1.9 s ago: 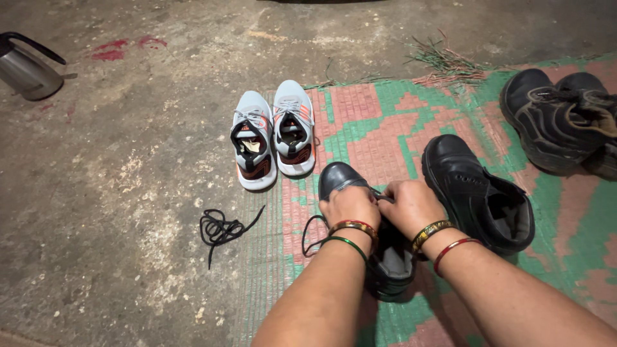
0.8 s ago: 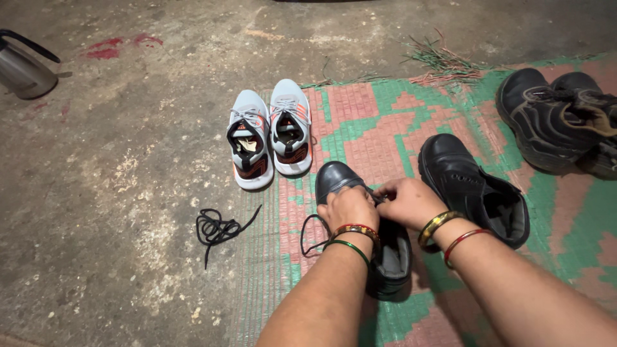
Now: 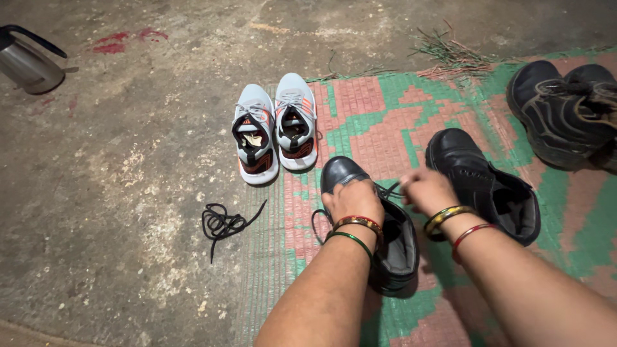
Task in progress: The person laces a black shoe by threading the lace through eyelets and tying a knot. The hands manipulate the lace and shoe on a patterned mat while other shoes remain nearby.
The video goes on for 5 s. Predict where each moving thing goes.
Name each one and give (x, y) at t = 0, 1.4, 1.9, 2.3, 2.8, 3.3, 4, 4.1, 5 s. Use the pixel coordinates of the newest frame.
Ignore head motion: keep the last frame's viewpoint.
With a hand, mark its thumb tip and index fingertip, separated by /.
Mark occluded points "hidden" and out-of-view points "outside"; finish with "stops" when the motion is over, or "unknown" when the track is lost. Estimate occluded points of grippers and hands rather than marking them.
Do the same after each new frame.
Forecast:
black shoelace: (389, 191) (393, 202) (408, 200) (391, 200) (402, 197) (402, 197) (392, 202) (393, 203) (387, 174)
left hand: (368, 193)/(373, 195) (371, 198)/(374, 199) (373, 200)/(375, 202) (373, 199)/(375, 200) (372, 200)/(377, 200) (368, 198)/(368, 181) (386, 196)/(384, 195) (387, 196)/(385, 195) (390, 158)/(391, 171)
right hand: (406, 181)/(405, 186) (391, 196)/(392, 191) (445, 207)/(448, 208) (393, 199)/(395, 193) (418, 213)/(414, 211) (412, 220)/(412, 225) (389, 197)/(390, 188) (390, 196)/(391, 187) (403, 121)/(390, 123)

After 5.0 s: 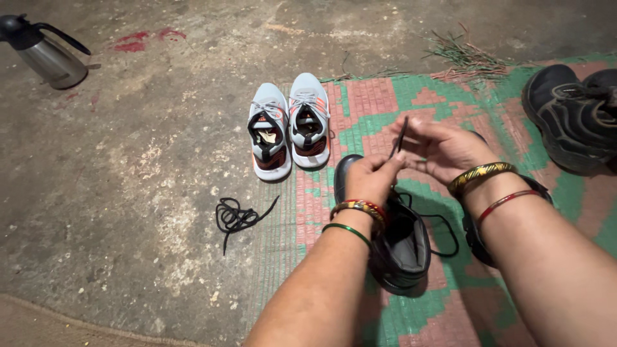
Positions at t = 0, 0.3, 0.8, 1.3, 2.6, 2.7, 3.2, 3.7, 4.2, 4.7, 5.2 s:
black shoelace: (397, 173) (413, 164) (405, 183) (403, 190) (394, 195) (391, 181) (394, 189) (390, 187) (394, 167) (368, 151) (385, 180)
left hand: (401, 158)/(401, 170) (350, 165)/(348, 170) (313, 178)/(308, 180) (377, 174)/(371, 175) (302, 179)/(305, 173) (311, 178)/(311, 169) (373, 169)/(375, 156) (364, 164)/(362, 149) (340, 145)/(334, 138) (296, 156)/(294, 152) (368, 145)/(359, 133)
right hand: (414, 121)/(402, 123) (440, 120)/(437, 120) (420, 172)/(415, 165) (406, 164)/(394, 170) (416, 201)/(412, 197) (413, 203)/(407, 199) (390, 169)/(379, 149) (380, 165)/(370, 145) (399, 165)/(402, 158) (380, 154)/(368, 163) (380, 136)/(372, 140)

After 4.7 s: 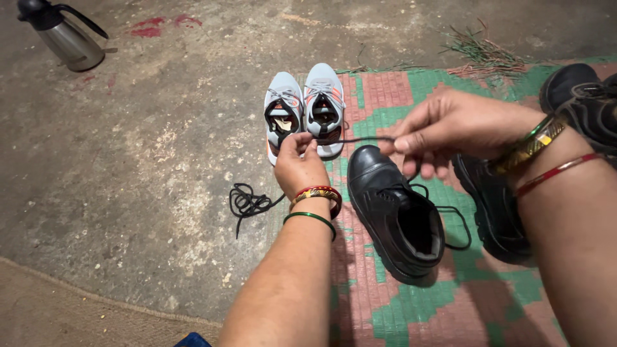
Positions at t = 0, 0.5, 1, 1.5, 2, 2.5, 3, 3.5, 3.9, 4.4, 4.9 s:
black shoelace: (386, 141) (401, 171) (432, 186) (418, 192) (423, 192) (377, 195) (376, 198) (375, 197) (377, 194) (362, 194) (365, 183)
left hand: (313, 145)/(310, 140) (386, 135)/(378, 123) (363, 183)/(357, 182) (409, 192)/(376, 194) (386, 190)/(368, 189) (366, 197)/(365, 198) (365, 200)/(365, 199) (373, 194)/(370, 197) (370, 196)/(367, 193) (338, 191)/(338, 185) (347, 159)/(350, 164)
right hand: (400, 142)/(387, 152) (398, 127)/(389, 131) (421, 118)/(417, 115) (397, 174)/(402, 178) (403, 165)/(401, 164) (384, 191)/(386, 188) (381, 195)/(387, 192) (377, 195)/(385, 192) (385, 194)/(385, 191) (392, 195)/(385, 188) (396, 197)/(388, 191)

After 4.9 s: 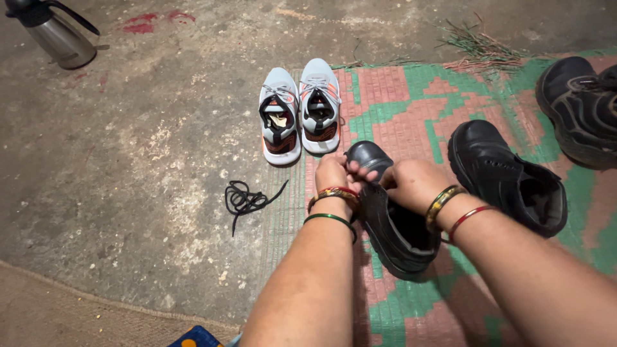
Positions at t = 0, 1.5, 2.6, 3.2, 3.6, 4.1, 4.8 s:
black leather shoe: (389, 210) (388, 207) (390, 209) (385, 202) (381, 203) (381, 203) (385, 198)
black shoelace: (359, 177) (389, 182) (406, 183) (405, 187) (392, 180) stops
left hand: (341, 153)/(344, 158) (306, 162)/(309, 166) (398, 198)/(370, 198) (375, 186)/(362, 184) (358, 167)/(347, 172) (325, 184)/(322, 171) (370, 185)/(363, 181)
right hand: (390, 191)/(382, 185) (400, 168)/(399, 163) (415, 177)/(421, 182) (427, 189)/(431, 193) (420, 166)/(425, 165) (419, 164)/(429, 158) (403, 187)/(413, 191)

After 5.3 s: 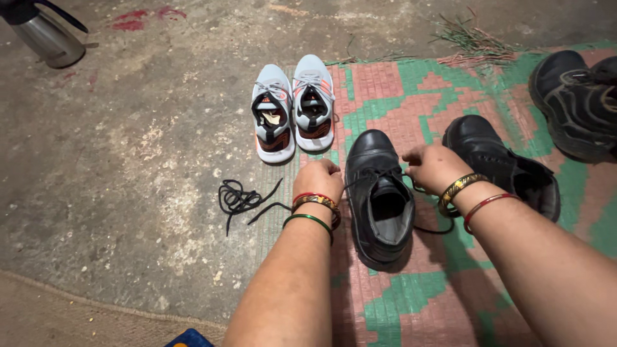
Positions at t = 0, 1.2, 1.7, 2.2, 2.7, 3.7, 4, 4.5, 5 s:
black shoelace: (384, 174) (382, 177) (383, 173) (384, 179) (374, 162) (381, 177) (393, 176) (389, 175) (396, 175)
left hand: (339, 172)/(338, 170) (321, 176)/(323, 177) (321, 159)/(311, 164) (352, 106)/(362, 109) (315, 152)/(311, 159) (371, 162)/(366, 162) (379, 170)/(377, 171) (377, 167)/(377, 168) (383, 168)/(380, 169)
right hand: (405, 169)/(404, 156) (427, 193)/(432, 188) (439, 148)/(439, 140) (382, 162)/(373, 164) (410, 145)/(425, 149) (393, 187)/(405, 188) (408, 180)/(405, 180) (398, 183)/(403, 176) (428, 181)/(416, 181)

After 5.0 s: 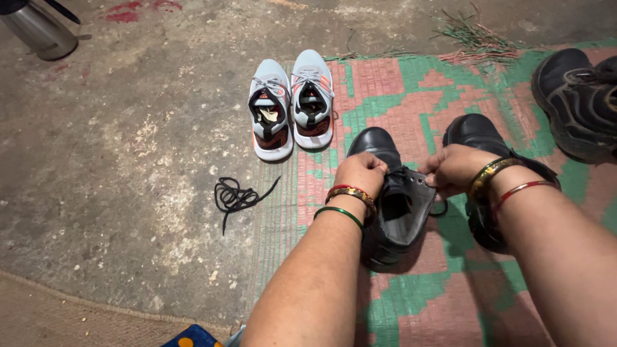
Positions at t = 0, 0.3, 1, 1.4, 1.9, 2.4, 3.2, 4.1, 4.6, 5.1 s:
black shoelace: (397, 174) (410, 175) (396, 179) (391, 177) (392, 178) (390, 178) (391, 178) (402, 178) (403, 177) (396, 180)
left hand: (384, 167)/(381, 168) (401, 169)/(398, 170) (377, 170)/(378, 167) (378, 170)/(376, 171) (380, 172)/(378, 172) (379, 180)/(376, 173) (381, 182)/(378, 175) (384, 184)/(387, 177) (393, 177)/(393, 177) (389, 181)/(386, 180)
right hand: (429, 181)/(417, 181) (441, 186)/(427, 183) (412, 181)/(408, 180) (402, 170)/(403, 180) (400, 181)/(405, 183) (398, 184)/(406, 178) (397, 186)/(409, 181) (412, 184)/(407, 183) (418, 183)/(413, 177) (401, 186)/(402, 184)

